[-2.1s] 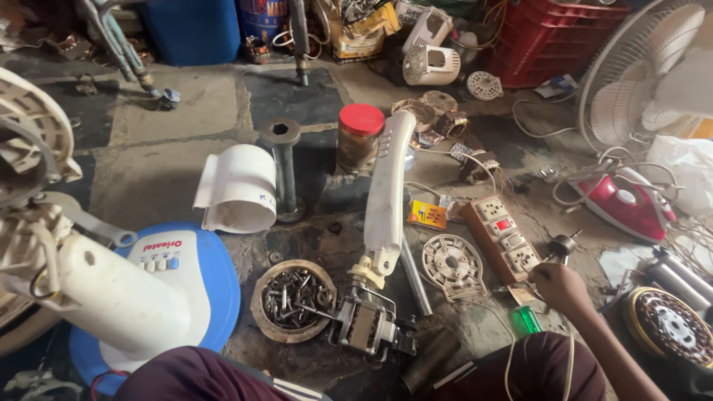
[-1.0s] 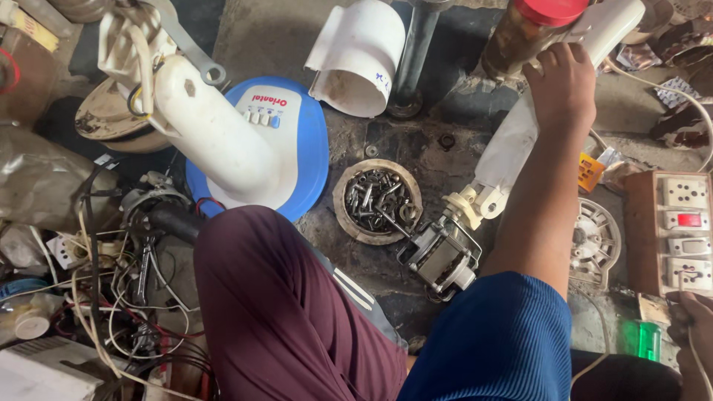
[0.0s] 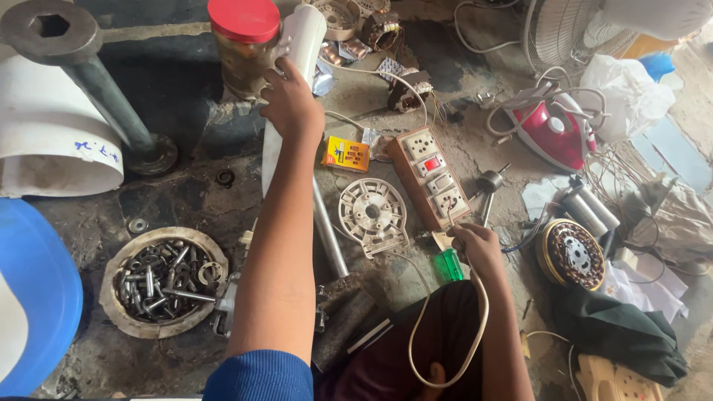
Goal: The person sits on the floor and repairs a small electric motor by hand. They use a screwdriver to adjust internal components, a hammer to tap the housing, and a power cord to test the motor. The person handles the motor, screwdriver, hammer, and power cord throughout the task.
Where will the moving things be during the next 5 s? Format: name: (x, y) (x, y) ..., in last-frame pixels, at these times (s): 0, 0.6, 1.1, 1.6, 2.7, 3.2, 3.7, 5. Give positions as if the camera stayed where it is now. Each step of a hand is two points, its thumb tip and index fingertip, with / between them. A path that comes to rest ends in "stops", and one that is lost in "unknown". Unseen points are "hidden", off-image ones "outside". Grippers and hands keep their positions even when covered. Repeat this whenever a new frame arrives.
white power cord: (479, 334) (485, 303) (470, 318) (458, 300) (452, 318) (439, 334) (451, 327) (435, 353)
left hand: (305, 99)/(276, 61) (334, 103)/(282, 77) (241, 390)/(216, 380) (232, 375)/(210, 353) outside/(226, 386) (256, 394)/(242, 374) (264, 392)/(252, 372) outside/(306, 395)
right hand: (458, 228)/(450, 234) (445, 224)/(440, 223) (440, 223)/(434, 233) (438, 226)/(433, 232) (444, 230)/(438, 233) (449, 234)/(442, 234) (452, 229)/(446, 227) (477, 246)/(476, 245)

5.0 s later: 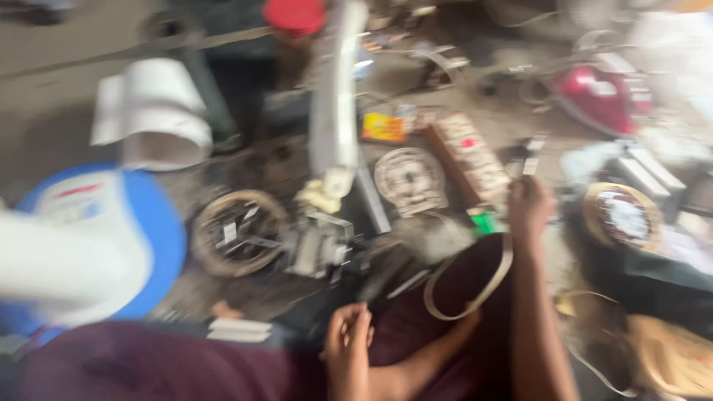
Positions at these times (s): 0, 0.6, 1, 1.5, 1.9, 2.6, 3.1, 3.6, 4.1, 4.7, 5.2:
fan motor with white plastic arm: (320, 245) (328, 253) (326, 252) (353, 253) (359, 247) (366, 244) stops
white power cord: (488, 290) (514, 293) (503, 291) (497, 289) (492, 291) (508, 308) (499, 298) (501, 300) (505, 303) (534, 250) (524, 231)
left hand: (368, 317)/(368, 311) (310, 266)/(294, 262) (313, 252)/(300, 265) (345, 252)/(330, 266) (348, 262)/(340, 271) (338, 299)/(352, 301) (338, 294)/(355, 295) (339, 297)/(356, 298) (338, 297)/(355, 298) (338, 294)/(355, 297) (332, 290)/(347, 292)
right hand: (524, 186)/(523, 186) (549, 187)/(541, 189) (539, 187)/(530, 191) (533, 190)/(522, 191) (523, 185)/(519, 187) (535, 198)/(536, 201) (532, 200)/(533, 201) (520, 198)/(522, 198) (518, 203)/(513, 202) (518, 202)/(510, 204) (505, 192)/(503, 199)

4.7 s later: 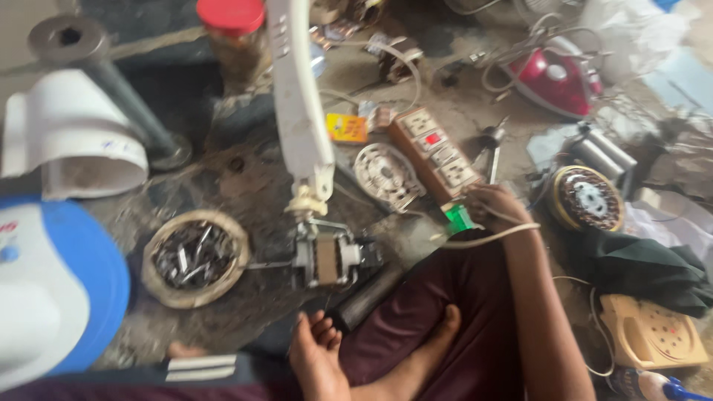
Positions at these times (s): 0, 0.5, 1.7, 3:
white power cord: (499, 235) (487, 215) (470, 214) (474, 221)
left hand: (304, 313)/(323, 312) (297, 310)/(314, 310) (211, 294)/(241, 263) (231, 265)/(242, 253)
right hand: (479, 188)/(471, 191) (465, 178)/(464, 185) (461, 171)/(457, 178) (465, 174)/(460, 179)

